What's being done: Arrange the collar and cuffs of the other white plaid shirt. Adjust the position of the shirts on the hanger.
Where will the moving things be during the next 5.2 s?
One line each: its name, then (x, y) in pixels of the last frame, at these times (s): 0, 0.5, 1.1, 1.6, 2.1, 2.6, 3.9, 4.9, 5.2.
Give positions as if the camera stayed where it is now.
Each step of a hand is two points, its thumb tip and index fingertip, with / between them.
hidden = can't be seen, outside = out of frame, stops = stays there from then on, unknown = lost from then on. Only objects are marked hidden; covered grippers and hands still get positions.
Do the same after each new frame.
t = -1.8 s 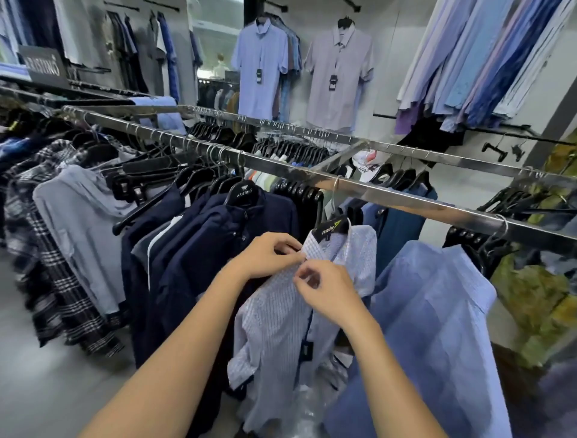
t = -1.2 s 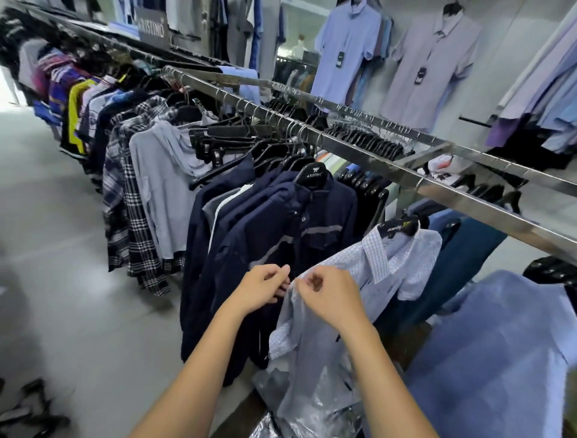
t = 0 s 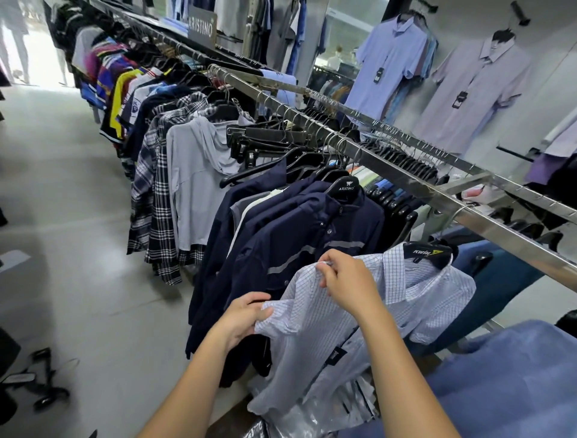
white plaid short-sleeve shirt: (347, 334) (357, 351) (364, 348) (366, 345) (436, 353) (437, 332) (463, 293) hidden hidden
plain light blue shirt: (505, 388) (505, 388) (505, 388) (505, 388) (505, 388) (505, 388) (505, 409) outside outside
left hand: (272, 312)/(271, 301) (249, 293)/(256, 293) (227, 295)/(226, 273) (237, 294)/(233, 296) (306, 252)/(303, 257) (399, 260)/(401, 254) (422, 247)/(423, 232) (547, 359)/(551, 335) (509, 332)/(518, 323)
right hand: (320, 262)/(318, 270) (318, 257)/(316, 265) (316, 254)/(315, 261) (318, 257)/(316, 265) (373, 244)/(370, 257) (405, 269)/(401, 269) outside outside outside

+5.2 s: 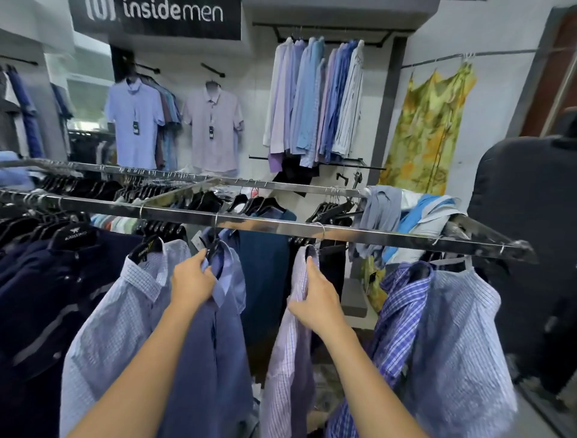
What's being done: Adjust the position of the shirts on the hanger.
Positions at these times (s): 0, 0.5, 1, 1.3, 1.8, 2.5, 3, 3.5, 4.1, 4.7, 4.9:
plain light blue shirt: (209, 348) (287, 319) stops
pink striped shirt: (290, 352) (284, 354) (309, 365) (300, 364) (320, 348) (286, 331) (293, 334) (343, 328) stops
purple-blue plaid shirt: (392, 348) (384, 379) (378, 378) (371, 368) (383, 366) (417, 391) (431, 397) (404, 393) (353, 357) (375, 359) (381, 363)
left hand: (204, 270)/(210, 262) (313, 278)/(288, 251) (288, 280)/(286, 265) (303, 270)/(287, 257) (340, 264)/(331, 254) (350, 316)/(350, 291) (338, 315)/(326, 289) (352, 331)/(364, 327) (368, 285)/(363, 287) (387, 304)/(393, 288) (384, 305)/(386, 299)
right hand: (291, 303)/(310, 255) (398, 310)/(445, 281) (376, 326)/(399, 280) (379, 319)/(397, 283) (394, 297)/(396, 307) (440, 341)/(427, 338) (453, 338)/(439, 330) (429, 335)/(411, 324) (379, 269)/(383, 255) (384, 285)/(390, 262) (382, 285)/(389, 258)

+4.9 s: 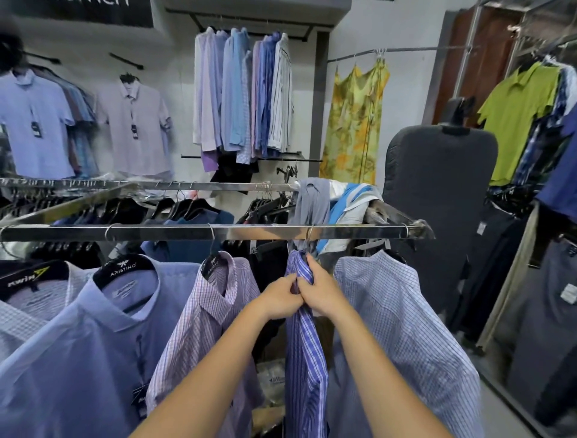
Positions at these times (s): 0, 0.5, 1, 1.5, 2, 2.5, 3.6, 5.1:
pink striped shirt: (207, 343) (203, 364) (214, 358) (206, 361) (205, 367) (202, 347) stops
purple-blue plaid shirt: (305, 357) (305, 354) (303, 353) (304, 354) (314, 360) (311, 362) (307, 353) (522, 344)
pale blue checked shirt: (406, 343) (406, 343) (406, 343) (406, 343) (404, 357) (380, 356) (394, 355) (530, 363)
left hand: (301, 299)/(307, 293) (221, 249)/(203, 260) (205, 238)/(205, 264) (197, 277)/(198, 257) (224, 260)/(206, 249) (313, 285)/(294, 265) (294, 292)/(282, 274) (556, 372)/(526, 361)
right hand: (301, 279)/(308, 251) (293, 293)/(315, 242) (296, 294)/(315, 238) (299, 293)/(314, 240) (358, 271)/(376, 255) (403, 308)/(406, 269) (377, 298)/(390, 261) (531, 333)/(473, 291)

